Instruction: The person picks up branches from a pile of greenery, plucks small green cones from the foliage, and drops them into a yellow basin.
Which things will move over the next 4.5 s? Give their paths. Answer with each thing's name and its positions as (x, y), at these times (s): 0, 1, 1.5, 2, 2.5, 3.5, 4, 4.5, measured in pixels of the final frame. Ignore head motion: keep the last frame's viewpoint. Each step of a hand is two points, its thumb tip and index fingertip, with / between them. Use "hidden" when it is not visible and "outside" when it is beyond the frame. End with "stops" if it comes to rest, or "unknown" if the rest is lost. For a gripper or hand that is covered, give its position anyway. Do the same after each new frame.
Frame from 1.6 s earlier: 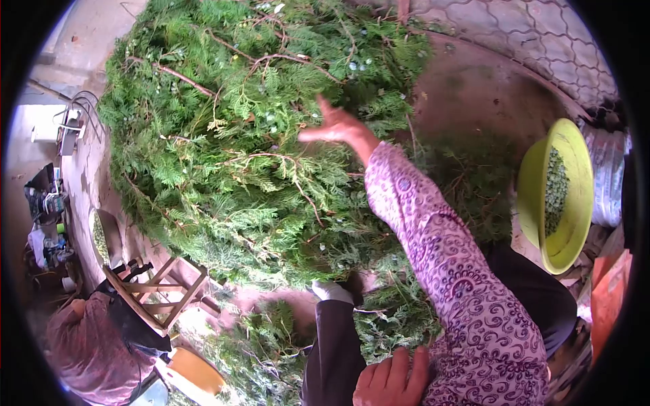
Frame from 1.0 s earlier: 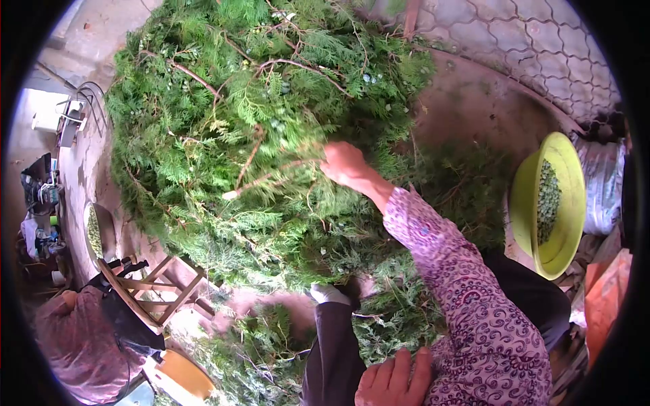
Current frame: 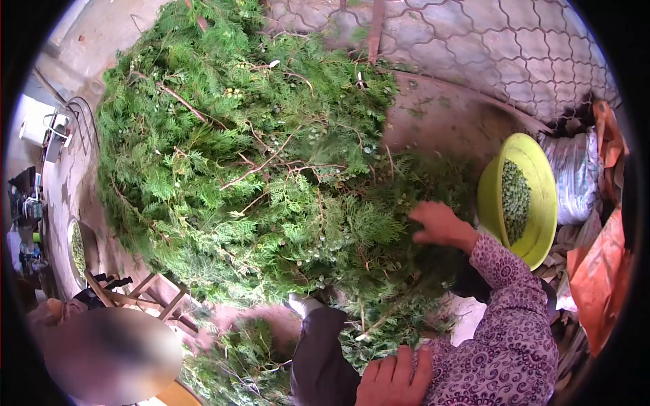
forked cypress branch with a long bare stem: (305, 171) (447, 260) (507, 282) (503, 288) (498, 280) (526, 291) (505, 284) (503, 279)
handful of small green cones: hidden hidden hidden hidden hidden hidden (485, 278) (478, 255)
left hand: (419, 373)/(426, 350) (422, 351)/(418, 339) (502, 295)/(493, 256) (487, 273)/(485, 264) (478, 263)/(471, 253) (506, 301)/(510, 264) (457, 281)/(475, 258) (482, 274)/(485, 273)
right hand: (416, 241)/(412, 219) (476, 229)/(479, 224) (522, 244)/(523, 232) (538, 246)/(550, 222) (514, 302)/(500, 254) (513, 276)/(503, 268) (509, 278)/(503, 274) (544, 244)/(532, 246)

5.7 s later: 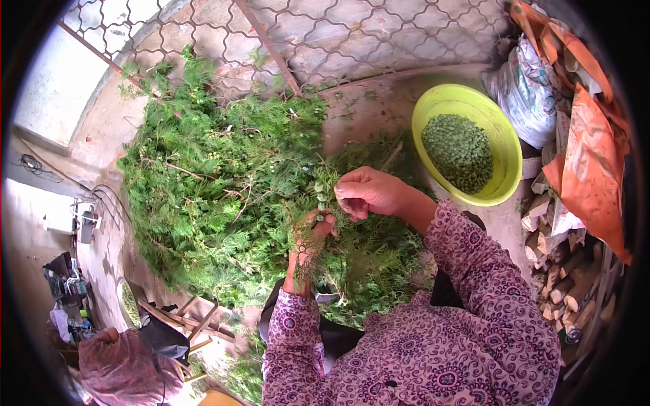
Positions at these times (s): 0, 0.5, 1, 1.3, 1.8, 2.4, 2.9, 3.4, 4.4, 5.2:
forked cypress branch with a long bare stem: (327, 215) (333, 214) (339, 216) (332, 215) (337, 218) (333, 220) (333, 222) (333, 219) (336, 217) (288, 212)
handful of small green cones: (321, 198) (327, 193) (332, 197) (323, 197) (330, 203) (339, 210) (344, 207) (348, 204) (361, 194) hidden
left hand: (333, 220)/(333, 212) (329, 217)/(331, 209) (339, 217)/(341, 222) (332, 213)/(335, 211) (334, 218)/(334, 211) (329, 220)/(329, 214) (332, 223)/(330, 216) (330, 220)/(329, 213) (338, 220)/(339, 215) (261, 201)/(271, 198)
right hand: (338, 196)/(343, 206) (334, 220)/(340, 207) (340, 216)/(347, 212) (339, 210)/(339, 212) (328, 216)/(345, 213) (336, 211)/(340, 214) (331, 211)/(341, 217) (336, 192)/(344, 203) (352, 187)/(354, 189) (435, 116)/(434, 115)

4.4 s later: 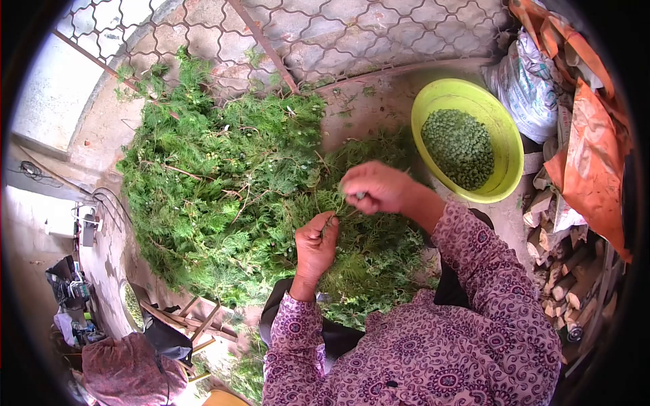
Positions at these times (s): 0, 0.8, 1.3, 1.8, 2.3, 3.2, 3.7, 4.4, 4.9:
forked cypress branch with a long bare stem: (333, 218) (285, 214) (294, 218) (304, 216) (324, 186) (306, 193) (313, 192) (313, 198) (311, 198)
handful of small green cones: hidden hidden (292, 254) (299, 242) (310, 168) (296, 185) (325, 185) (311, 184) (311, 189)
left hand: (336, 221)/(336, 216) (257, 204)/(267, 201) (275, 200)/(286, 195) (305, 201)/(313, 194) (293, 204)/(287, 190) (308, 201)/(307, 198) (318, 204)/(320, 199) (312, 200)/(316, 204) (314, 205)/(315, 203)
right hand: (349, 188)/(350, 190) (433, 112)/(433, 112) (337, 247)/(330, 224) (322, 234)/(322, 228) (326, 192)/(332, 190) (322, 204)/(327, 196) (324, 204)/(337, 202) (327, 190)/(331, 194) (329, 186)/(330, 193)

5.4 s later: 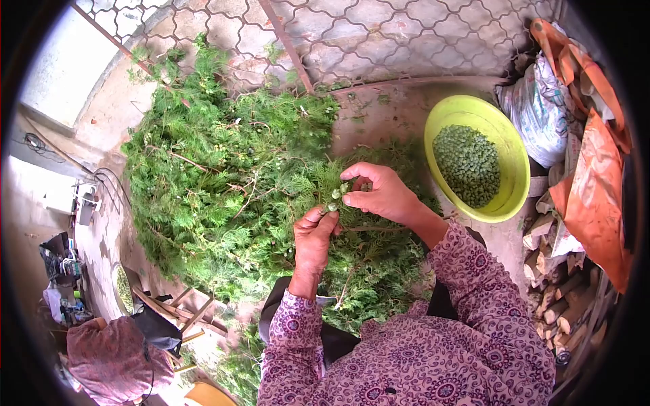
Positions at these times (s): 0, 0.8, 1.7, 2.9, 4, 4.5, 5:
forked cypress branch with a long bare stem: (329, 203) (328, 204) (324, 205) (298, 193) (344, 158) (347, 165) (351, 220)
left hand: (334, 212)/(336, 208) (337, 215)/(341, 212) (334, 212)/(337, 213) (276, 193)/(278, 189) (337, 213)/(330, 193) (383, 253)/(384, 237) (343, 213)/(345, 216)
right hand: (347, 196)/(347, 183) (349, 195)/(347, 188) (352, 195)/(349, 194) (473, 128)/(483, 109) (366, 148)/(357, 162) (366, 152)/(352, 166) (372, 165)/(366, 163)

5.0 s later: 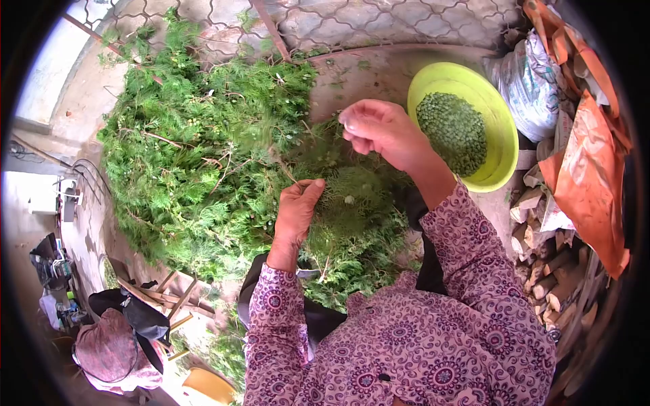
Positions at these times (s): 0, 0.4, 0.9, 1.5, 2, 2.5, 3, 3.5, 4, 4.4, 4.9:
forked cypress branch with a long bare stem: (330, 188) (324, 187) (331, 190) (334, 190) (367, 212) (418, 231) (434, 237) (432, 228) (374, 213) (374, 209) (367, 201)
left hand: (321, 180)/(323, 183) (302, 171)/(303, 174) (322, 183)/(318, 180) (319, 186)/(316, 185) (366, 224)/(360, 225) (415, 248)/(410, 249) (428, 256)/(421, 257) (425, 249)/(418, 255) (354, 221)/(364, 227) (361, 217)/(366, 207) (351, 211)/(367, 214)
right hand: (350, 124)/(343, 123) (337, 178)/(345, 162) (343, 160)/(343, 152) (364, 160)/(352, 155) (406, 199)/(400, 203) (460, 218)/(442, 205) (449, 218)/(445, 213) (467, 167)/(463, 168) (449, 237)/(442, 237) (440, 247)/(433, 252) (464, 291)/(453, 297)

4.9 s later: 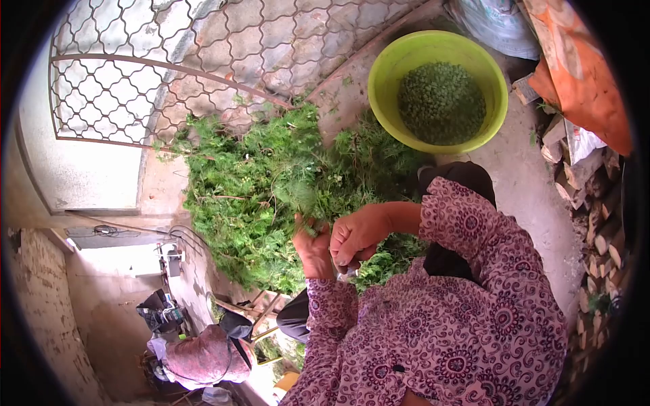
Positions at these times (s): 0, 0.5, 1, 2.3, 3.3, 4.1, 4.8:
forked cypress branch with a long bare stem: (307, 205) (309, 215) (211, 306) hidden hidden hidden hidden
bushy green cypress branch: (362, 232) (362, 232) (362, 232) (362, 232) (354, 211) (248, 228) (260, 226)
left hand: (296, 215)/(307, 214) (294, 216)/(303, 217) (222, 313)/(217, 310) (263, 363)/(266, 360) (345, 242)/(346, 239) (207, 237)/(206, 235) (217, 231)/(220, 209)
right hand: (341, 257)/(346, 264) (396, 88)/(398, 66) (379, 109)/(381, 94) (356, 143)/(355, 126) (367, 137)/(364, 119) (368, 144)/(367, 130) (361, 167)/(356, 154)

